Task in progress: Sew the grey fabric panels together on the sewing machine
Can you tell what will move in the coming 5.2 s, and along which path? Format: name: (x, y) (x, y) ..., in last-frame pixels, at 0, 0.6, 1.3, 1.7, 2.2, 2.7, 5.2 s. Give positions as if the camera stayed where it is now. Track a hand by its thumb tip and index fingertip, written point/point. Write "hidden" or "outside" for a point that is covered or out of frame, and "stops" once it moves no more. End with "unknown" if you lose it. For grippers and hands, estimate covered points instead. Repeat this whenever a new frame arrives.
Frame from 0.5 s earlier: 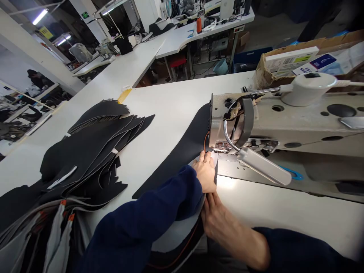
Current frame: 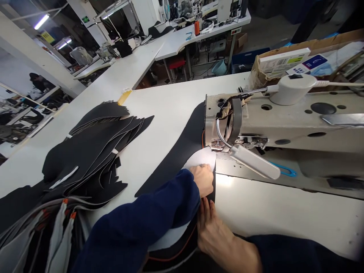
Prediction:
black panel with orange piping: (177, 159) (176, 151) (178, 141) (177, 138) (176, 135) (175, 132) hidden
curved grey fabric panel: (191, 193) (197, 159) (197, 150) (194, 147) (194, 142) (193, 137) hidden
left hand: (207, 182)/(208, 168) (208, 180)/(208, 174) (206, 178)/(208, 171) (204, 178)/(208, 170) (206, 173)/(209, 168) (208, 167)/(210, 167) unknown
right hand: (200, 227)/(197, 208) (205, 212)/(200, 204) (204, 208)/(201, 203) (204, 200)/(200, 194) (205, 199)/(199, 199) (202, 191)/(199, 188) unknown

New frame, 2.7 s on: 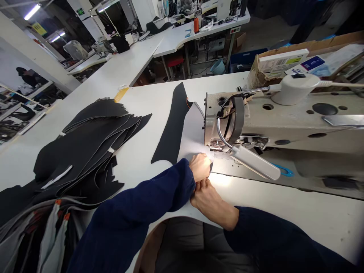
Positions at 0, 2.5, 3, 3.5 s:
black panel with orange piping: (173, 130) hidden hidden (161, 136)
curved grey fabric panel: (192, 136) hidden hidden (188, 125)

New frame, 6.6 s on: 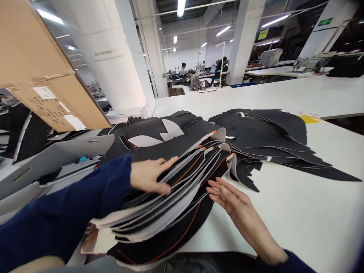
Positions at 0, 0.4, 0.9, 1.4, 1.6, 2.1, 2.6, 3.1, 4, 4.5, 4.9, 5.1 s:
stack of black piped panels: (173, 212) (174, 210) (214, 206) outside (335, 220) (302, 199) outside stops
black panel with orange piping: hidden hidden hidden hidden hidden (301, 187) (327, 229) outside outside outside outside outside
curved grey fabric panel: hidden hidden hidden hidden hidden (255, 136) (314, 141) outside outside outside outside outside
left hand: (171, 190)/(175, 162) (168, 197)/(164, 188) (207, 195)/(189, 192) outside outside/(349, 251) (275, 153)/(269, 150) (298, 134)/(302, 134) (335, 245)/(339, 247) outside outside outside outside
right hand: (222, 185)/(214, 179) (199, 174)/(194, 175) unknown

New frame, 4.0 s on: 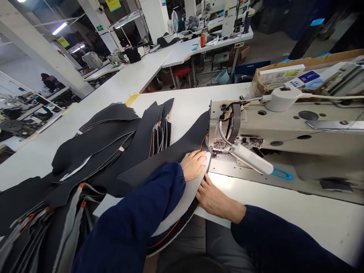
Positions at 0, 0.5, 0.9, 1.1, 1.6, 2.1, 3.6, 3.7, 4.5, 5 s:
black panel with orange piping: (171, 158) (175, 156) (177, 156) (178, 154) (182, 157) (183, 152) (181, 140) (181, 139) (181, 133) (180, 132)
curved grey fabric panel: (187, 193) (192, 192) (195, 193) (196, 193) (193, 187) (198, 178) (199, 152) (199, 153) (198, 148) (197, 142)
left hand: (204, 165)/(207, 160) (207, 164)/(211, 157) (210, 163)/(213, 157) (212, 164)/(213, 157) (204, 187)/(210, 173) (210, 178)/(210, 168) unknown
right hand: (197, 197)/(194, 192) (201, 196)/(198, 192) (204, 196)/(200, 192) (205, 197)/(200, 191) (203, 233)/(199, 214) (205, 220)/(199, 202) (204, 209)/(197, 197) (205, 206)/(200, 196) (204, 198)/(201, 199) (201, 194)/(198, 190)

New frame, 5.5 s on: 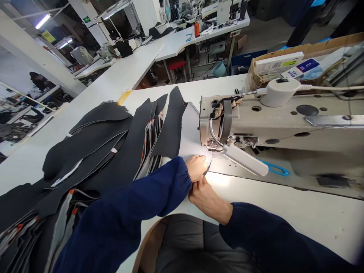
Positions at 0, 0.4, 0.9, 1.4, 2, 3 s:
curved grey fabric panel: (191, 136) (190, 133) (189, 132) (189, 132) (190, 129) (190, 123)
left hand: (201, 171)/(201, 171) (203, 167)/(203, 167) (206, 161)/(208, 161) (197, 171)/(204, 166) (203, 169)/(206, 163) (207, 159)/(207, 152)
right hand: (198, 190)/(196, 189) (198, 186)/(193, 182) (193, 185)/(194, 176) (189, 185)/(198, 170) (208, 176)/(206, 171) (213, 168)/(210, 167)

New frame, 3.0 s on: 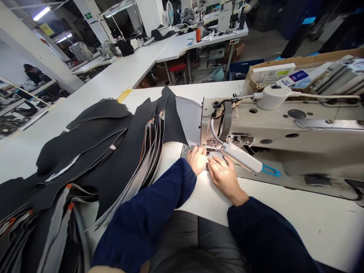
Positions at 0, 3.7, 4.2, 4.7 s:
black panel with orange piping: (134, 148) (172, 151) (165, 179) (157, 215)
right hand: (211, 166)/(208, 165) (175, 204)/(168, 198) unknown

